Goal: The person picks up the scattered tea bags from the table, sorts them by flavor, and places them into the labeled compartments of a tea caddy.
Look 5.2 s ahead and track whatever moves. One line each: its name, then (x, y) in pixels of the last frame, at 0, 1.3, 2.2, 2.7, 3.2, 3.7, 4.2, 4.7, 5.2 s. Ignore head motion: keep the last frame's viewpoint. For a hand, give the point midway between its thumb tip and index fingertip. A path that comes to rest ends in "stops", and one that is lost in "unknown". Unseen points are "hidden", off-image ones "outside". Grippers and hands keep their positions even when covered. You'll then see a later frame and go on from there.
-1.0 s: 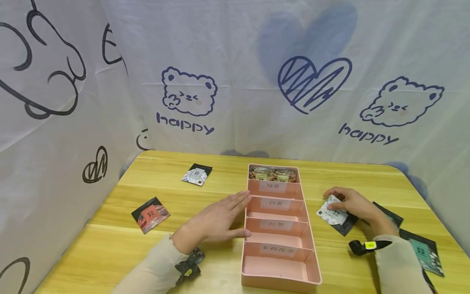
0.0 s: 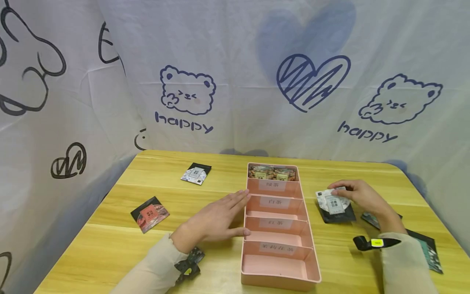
white and black tea bag: (335, 206) (329, 189) (314, 188) (302, 193) (292, 197) (290, 204) (289, 206) (288, 210) (286, 210)
right hand: (324, 187) (326, 172) (312, 172) (299, 175) (288, 179) (283, 187) (285, 194) (284, 199) (288, 195)

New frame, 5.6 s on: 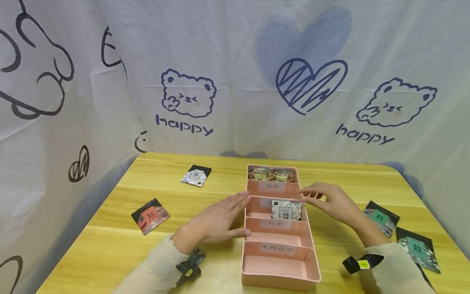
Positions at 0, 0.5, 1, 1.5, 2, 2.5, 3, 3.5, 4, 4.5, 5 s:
green and black tea bag: (381, 218) (381, 218) (381, 218) (381, 218) (381, 218) (378, 221) (376, 221) (373, 223) (376, 227) (378, 228) (368, 220)
right hand: (296, 193) (315, 196) (339, 200) (354, 203) (358, 205) (357, 210) (355, 212) (353, 212) (353, 213) (354, 209) (357, 197)

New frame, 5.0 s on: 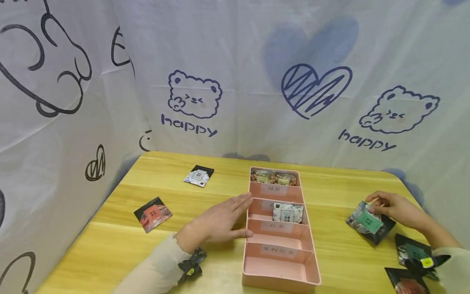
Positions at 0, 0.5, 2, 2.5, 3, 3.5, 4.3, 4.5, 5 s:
green and black tea bag: (370, 223) (364, 219) (345, 200) (332, 194) (321, 190) (317, 183) (289, 184) (287, 184) (278, 187)
right hand: (358, 202) (356, 200) (342, 185) (331, 179) (319, 173) (315, 167) (289, 167) (285, 167) (277, 172)

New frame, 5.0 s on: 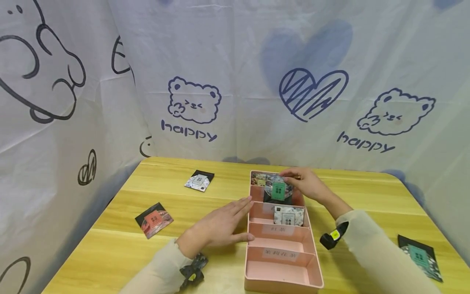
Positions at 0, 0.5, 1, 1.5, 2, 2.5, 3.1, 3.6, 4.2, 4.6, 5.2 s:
right hand: (277, 175) (275, 182) (273, 188) (273, 188) (272, 192) (277, 190) (283, 189) (294, 190) (311, 198) (325, 205) (357, 216)

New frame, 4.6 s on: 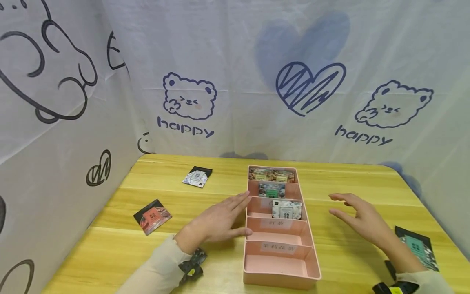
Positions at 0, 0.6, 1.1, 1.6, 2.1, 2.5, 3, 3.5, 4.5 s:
teal floral tea bag: (418, 247) (418, 247) (418, 247) (418, 247) (412, 250) (412, 250) (404, 245) (398, 238) (384, 229)
right hand: (322, 199) (354, 210) (378, 216) (404, 226) (406, 237) (406, 240) (402, 237) (403, 228) (387, 209)

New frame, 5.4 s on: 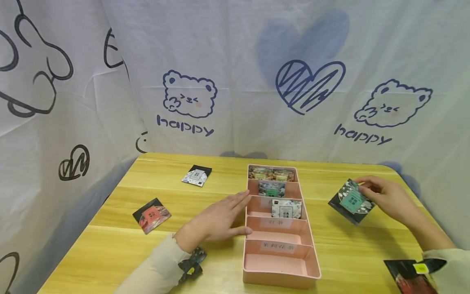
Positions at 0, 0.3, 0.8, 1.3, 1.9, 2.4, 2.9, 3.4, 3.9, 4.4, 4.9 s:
teal floral tea bag: (352, 202) (339, 198) (323, 194) (310, 195) (300, 210) (298, 228) (298, 244) (296, 252) (296, 257) (297, 261) (296, 263)
right hand: (348, 182) (334, 178) (316, 175) (303, 175) (292, 189) (289, 204) (288, 218) (286, 228) (286, 236) (288, 242) (290, 246)

